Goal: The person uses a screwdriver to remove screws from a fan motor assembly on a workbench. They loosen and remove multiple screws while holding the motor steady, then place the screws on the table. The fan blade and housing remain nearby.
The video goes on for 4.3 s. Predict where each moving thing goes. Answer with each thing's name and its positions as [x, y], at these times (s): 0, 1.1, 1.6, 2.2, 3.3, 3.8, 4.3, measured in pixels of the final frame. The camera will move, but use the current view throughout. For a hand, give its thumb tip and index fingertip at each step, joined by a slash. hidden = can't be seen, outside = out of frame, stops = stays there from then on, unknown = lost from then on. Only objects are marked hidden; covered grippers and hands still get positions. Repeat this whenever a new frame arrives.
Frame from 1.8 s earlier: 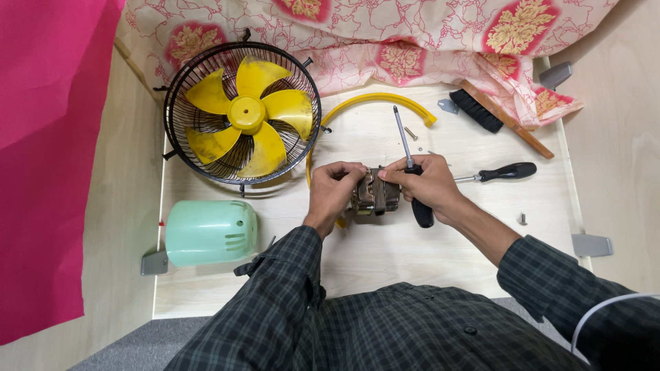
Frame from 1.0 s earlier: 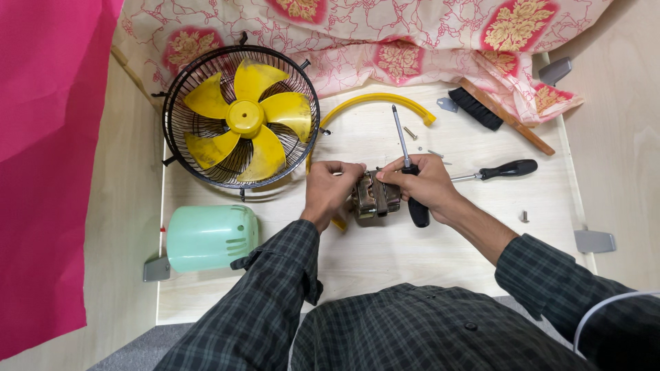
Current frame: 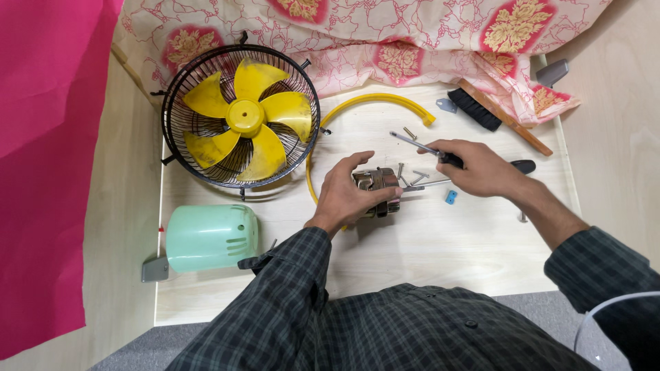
black-handled Phillips screwdriver: [443, 156] [437, 162] [442, 173] [440, 173] [443, 169] [439, 162] [407, 163]
left hand: [395, 195]/[367, 159] [400, 202]/[378, 169] [399, 202]/[378, 168] [398, 202]/[378, 169] [361, 177]/[361, 175] stops
right hand: [441, 169]/[425, 151] [435, 175]/[420, 154] [447, 184]/[423, 170] [443, 183]/[418, 169] [446, 183]/[435, 168] [421, 174]/[421, 175] [385, 175]/[385, 175]

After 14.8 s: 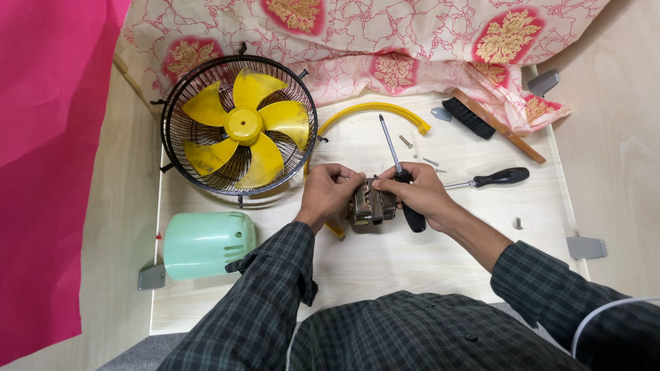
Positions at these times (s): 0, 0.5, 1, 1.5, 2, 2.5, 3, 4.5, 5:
black-handled Phillips screwdriver: [400, 173] [401, 173] [401, 173] [400, 173] [400, 172] [442, 176] [442, 182] [443, 182] [443, 188]

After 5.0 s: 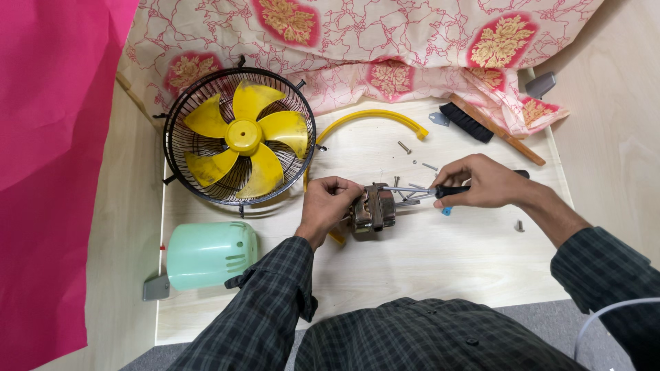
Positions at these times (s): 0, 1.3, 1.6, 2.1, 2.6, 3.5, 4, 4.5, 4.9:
black-handled Phillips screwdriver: [440, 192] [440, 185] [440, 181] [438, 185] [437, 171] [434, 166] [429, 166] [391, 173] [387, 176]
right hand: [437, 207]/[433, 191] [444, 198]/[420, 183] [443, 195]/[428, 172] [436, 199]/[430, 187] [452, 179]/[435, 157] [444, 177]/[434, 162] [425, 179]/[426, 179] [374, 188]/[378, 183] [371, 189]/[375, 185]

